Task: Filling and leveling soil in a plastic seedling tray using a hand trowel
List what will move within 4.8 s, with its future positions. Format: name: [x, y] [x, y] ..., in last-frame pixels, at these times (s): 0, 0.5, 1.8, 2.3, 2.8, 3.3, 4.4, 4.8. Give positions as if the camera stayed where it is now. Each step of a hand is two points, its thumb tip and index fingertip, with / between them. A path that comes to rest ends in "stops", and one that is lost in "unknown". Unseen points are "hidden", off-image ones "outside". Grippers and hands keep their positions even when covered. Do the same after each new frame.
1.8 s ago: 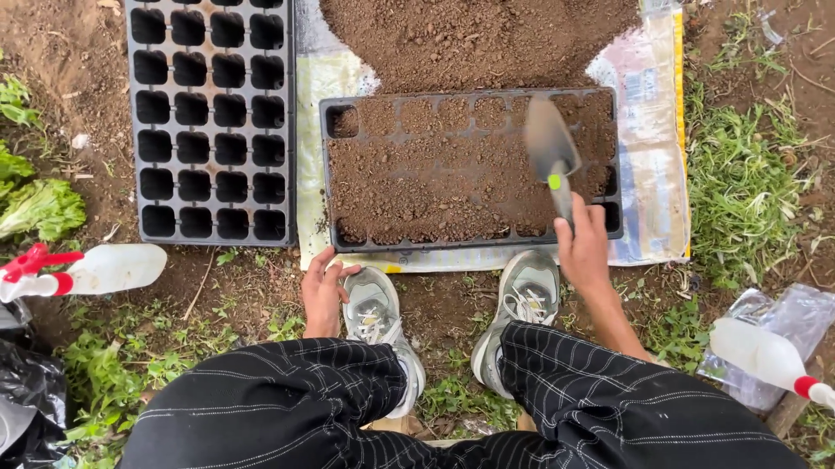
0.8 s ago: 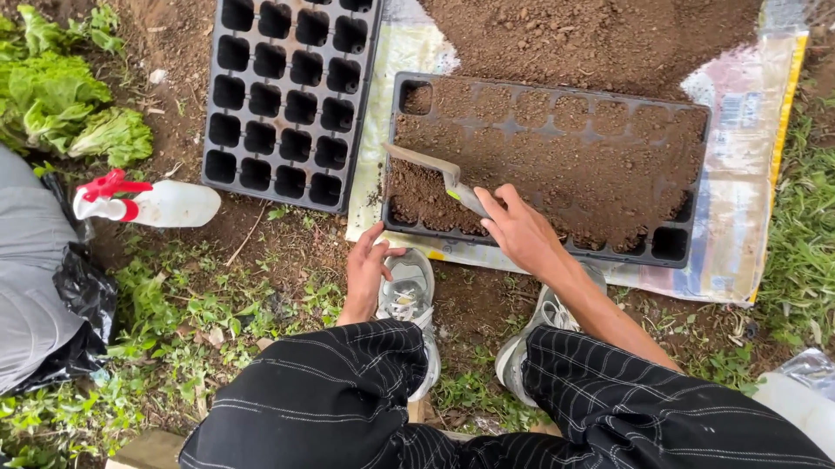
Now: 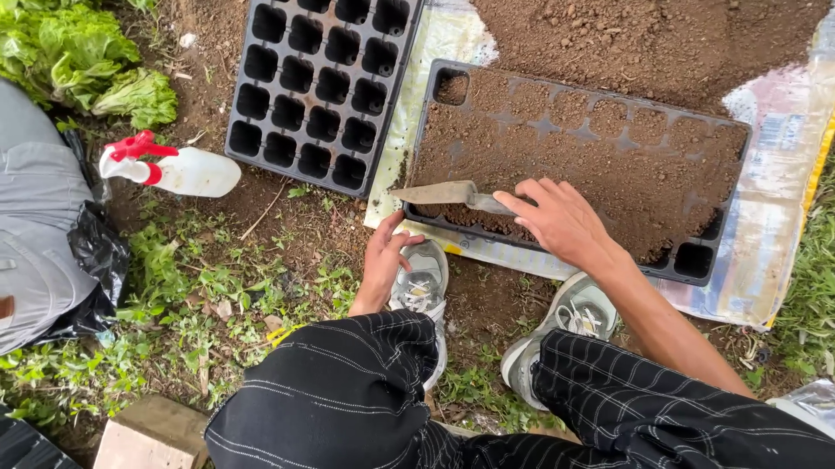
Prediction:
gray hand trowel with green spot: [467, 197] [468, 189] [468, 194] [471, 190] [479, 152] [485, 149] [529, 112] [583, 58]
right hand: [519, 216]/[503, 196] [521, 212]/[504, 191] [521, 221]/[505, 200] [521, 206]/[508, 185] [526, 181]/[516, 161] [527, 180]/[516, 161] [574, 161]/[562, 140] [605, 108]/[602, 84]

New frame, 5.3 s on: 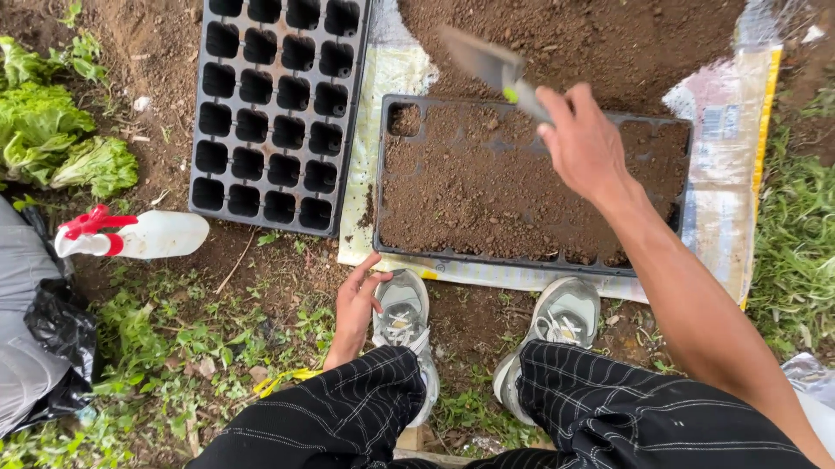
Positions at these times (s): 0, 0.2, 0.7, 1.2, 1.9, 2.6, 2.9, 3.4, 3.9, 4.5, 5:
gray hand trowel with green spot: [506, 81] [497, 149] [534, 118] [494, 250] [523, 246] [519, 246] [514, 255] [522, 219] [505, 247] [492, 248] [479, 260]
right hand: [543, 136]/[531, 109] [559, 169]/[545, 147] [573, 164]/[576, 137] [536, 294]/[530, 267] [569, 291]/[568, 264] [571, 279]/[566, 253] [567, 272]/[560, 251] [565, 259]/[558, 235] [558, 272]/[551, 250] [535, 284]/[529, 260] [524, 287]/[518, 265]

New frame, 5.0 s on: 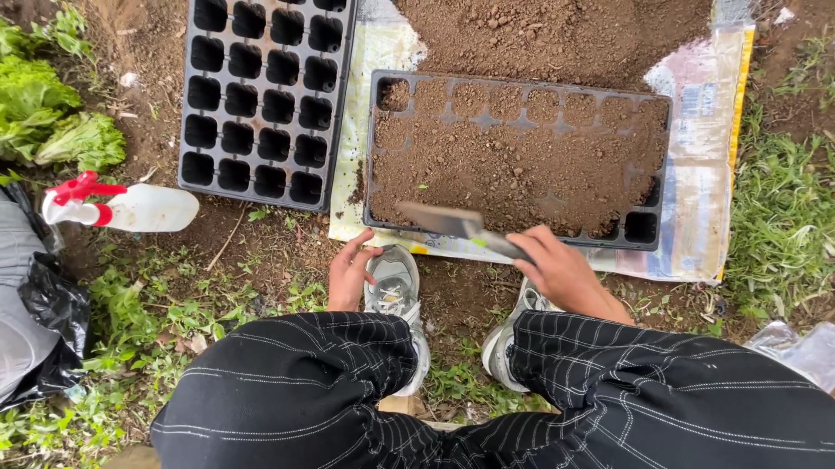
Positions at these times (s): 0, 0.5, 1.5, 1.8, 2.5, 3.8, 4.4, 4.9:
gray hand trowel with green spot: [471, 229] [456, 230] [465, 180] [456, 215] [475, 178] [535, 169] [449, 122] [440, 109]
right hand: [514, 255]/[509, 235] [504, 243]/[499, 221] [502, 215]/[503, 192] [501, 229]/[498, 208] [514, 203]/[512, 182] [518, 220]/[524, 201] [447, 181]/[461, 156] [461, 163]/[464, 133]

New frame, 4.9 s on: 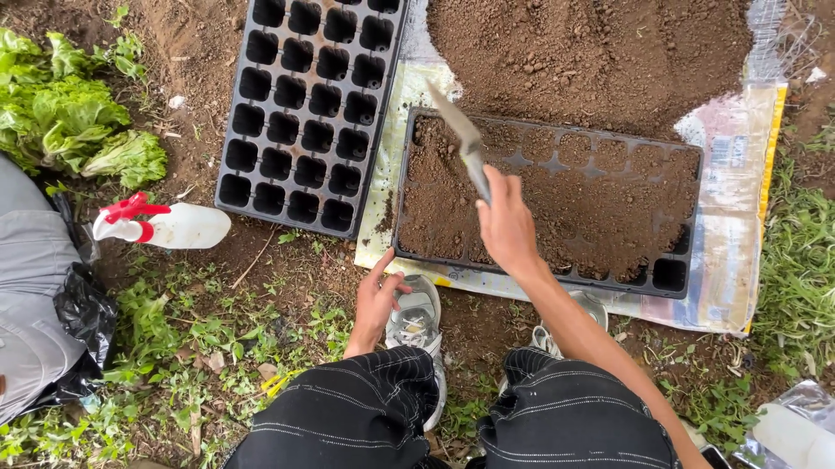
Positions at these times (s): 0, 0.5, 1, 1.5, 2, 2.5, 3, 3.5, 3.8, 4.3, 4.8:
gray hand trowel with green spot: [470, 146] [555, 241] [494, 180] [488, 151] [494, 135] [501, 145] [444, 130] [449, 139] [460, 147] [482, 123] [463, 164]
right hand: [488, 199]/[492, 170] [604, 264]/[588, 238] [541, 194]/[526, 177] [537, 189]/[521, 170] [532, 184]/[532, 155] [499, 201]/[508, 180] [462, 180]/[465, 152] [476, 192]/[480, 164] [485, 190]/[487, 164] [496, 184]/[490, 156] [499, 204]/[488, 180]

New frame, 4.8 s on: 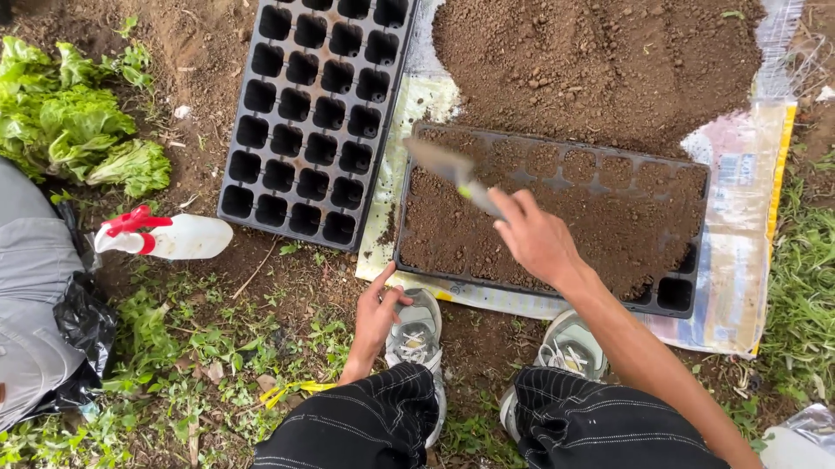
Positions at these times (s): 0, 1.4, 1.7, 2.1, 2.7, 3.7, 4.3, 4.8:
gray hand trowel with green spot: [463, 179] [509, 132] [490, 236] [589, 156] [539, 216] [510, 204] [530, 145] [542, 132]
right hand: [499, 219]/[488, 195] [527, 195]/[524, 170] [542, 264]/[530, 241] [597, 210]/[600, 183] [603, 232]/[594, 223] [570, 210]/[562, 203] [571, 177]/[568, 169] [563, 174]/[559, 168]

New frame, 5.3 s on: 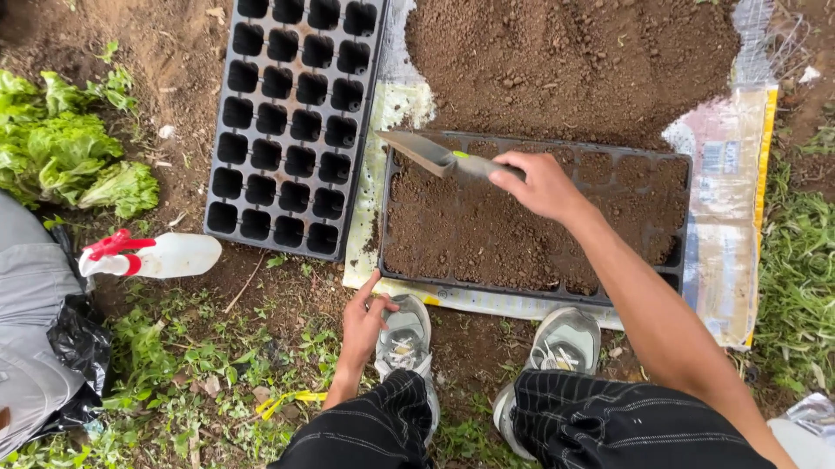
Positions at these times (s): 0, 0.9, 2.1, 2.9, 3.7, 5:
gray hand trowel with green spot: [450, 160] [492, 178] [598, 157] [528, 314] [622, 247] [605, 242]
right hand: [496, 178]/[493, 171] [536, 202]/[533, 198] [613, 205]/[612, 197] [559, 351]/[557, 332] [635, 304]/[650, 286] [610, 293]/[616, 268]

